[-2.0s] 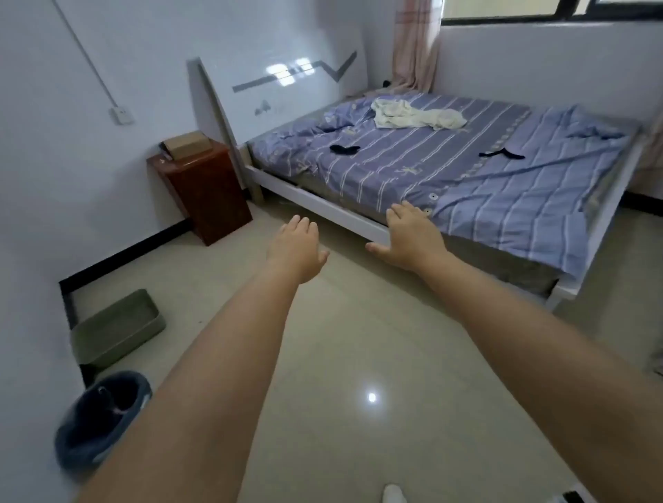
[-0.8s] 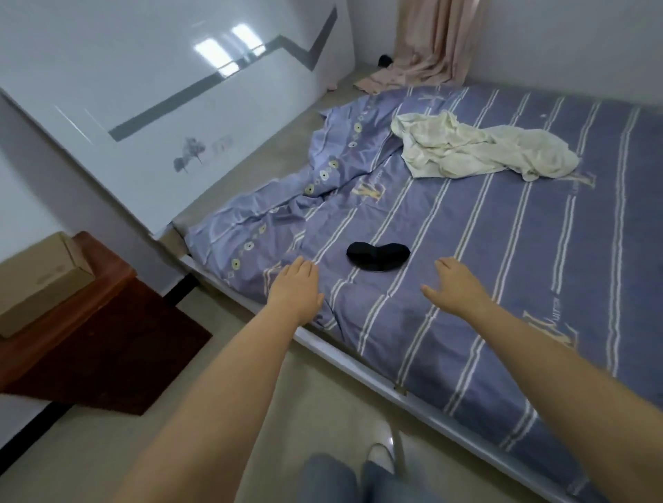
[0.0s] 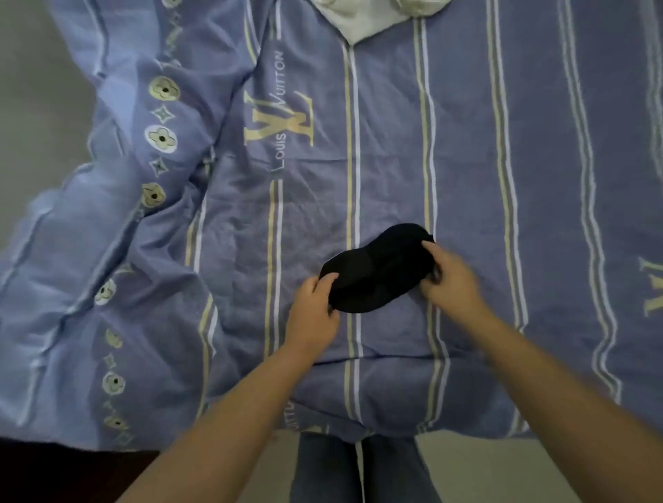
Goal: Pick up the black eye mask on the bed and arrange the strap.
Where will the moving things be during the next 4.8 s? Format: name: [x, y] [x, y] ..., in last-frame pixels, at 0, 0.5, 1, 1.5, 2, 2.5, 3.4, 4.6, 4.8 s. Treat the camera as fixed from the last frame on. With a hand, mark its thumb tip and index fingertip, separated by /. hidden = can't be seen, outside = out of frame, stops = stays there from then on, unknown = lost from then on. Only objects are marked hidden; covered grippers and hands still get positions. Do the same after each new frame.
black and pink eye mask: [377, 269] [376, 295] [391, 309] [406, 288] outside hidden hidden hidden hidden
left hand: [334, 302]/[332, 267] [348, 295]/[339, 280] [406, 266]/[401, 268] [387, 274]/[396, 266] outside unknown
right hand: [426, 274]/[427, 233] [414, 288]/[408, 290] [412, 348]/[403, 349] [429, 358]/[426, 344] outside unknown

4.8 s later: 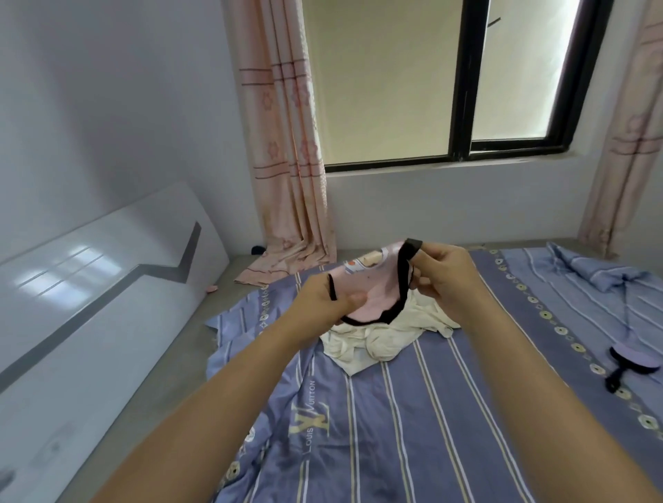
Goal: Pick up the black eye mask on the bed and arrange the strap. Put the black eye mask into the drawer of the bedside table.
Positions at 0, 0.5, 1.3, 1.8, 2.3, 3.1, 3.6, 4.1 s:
black and pink eye mask: [371, 284] [305, 285] hidden hidden hidden hidden hidden hidden
left hand: [363, 296]/[370, 281] [273, 279]/[289, 272] unknown
right hand: [401, 248]/[395, 261] [325, 289]/[323, 271] outside outside outside outside outside outside

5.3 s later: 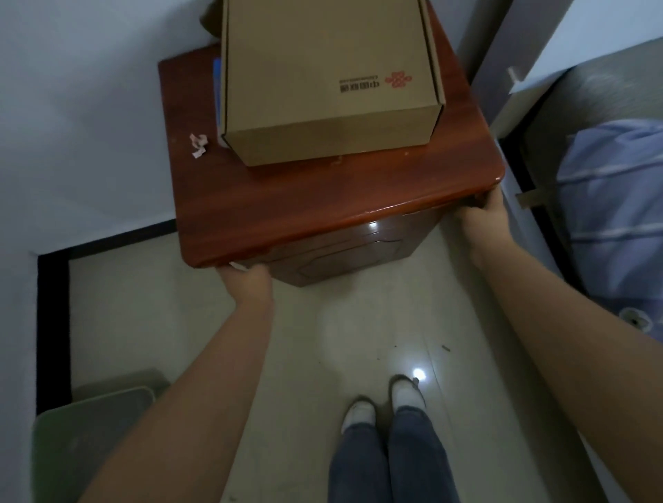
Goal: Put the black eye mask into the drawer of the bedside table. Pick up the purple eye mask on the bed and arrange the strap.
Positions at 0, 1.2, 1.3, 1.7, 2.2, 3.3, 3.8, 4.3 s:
wooden bedside table drawer: [352, 234] outside stops
left hand: [264, 263]/[225, 248] outside unknown

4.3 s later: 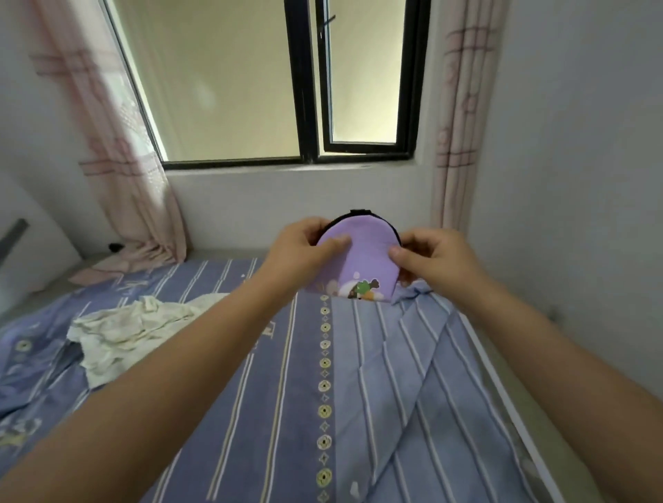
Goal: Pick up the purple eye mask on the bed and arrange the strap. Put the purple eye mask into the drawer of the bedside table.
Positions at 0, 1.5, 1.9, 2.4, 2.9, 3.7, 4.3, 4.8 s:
purple eye mask: [357, 257] [317, 256] [350, 218] [376, 238] [372, 301] outside hidden hidden
left hand: [347, 237]/[347, 237] [286, 239]/[291, 246] [316, 224]/[322, 242] [308, 239]/[313, 211] [353, 324]/[360, 323] outside unknown
right hand: [385, 250]/[381, 256] [419, 352]/[374, 377] [443, 219]/[425, 229] [402, 245]/[409, 255] [392, 266]/[384, 264] outside unknown

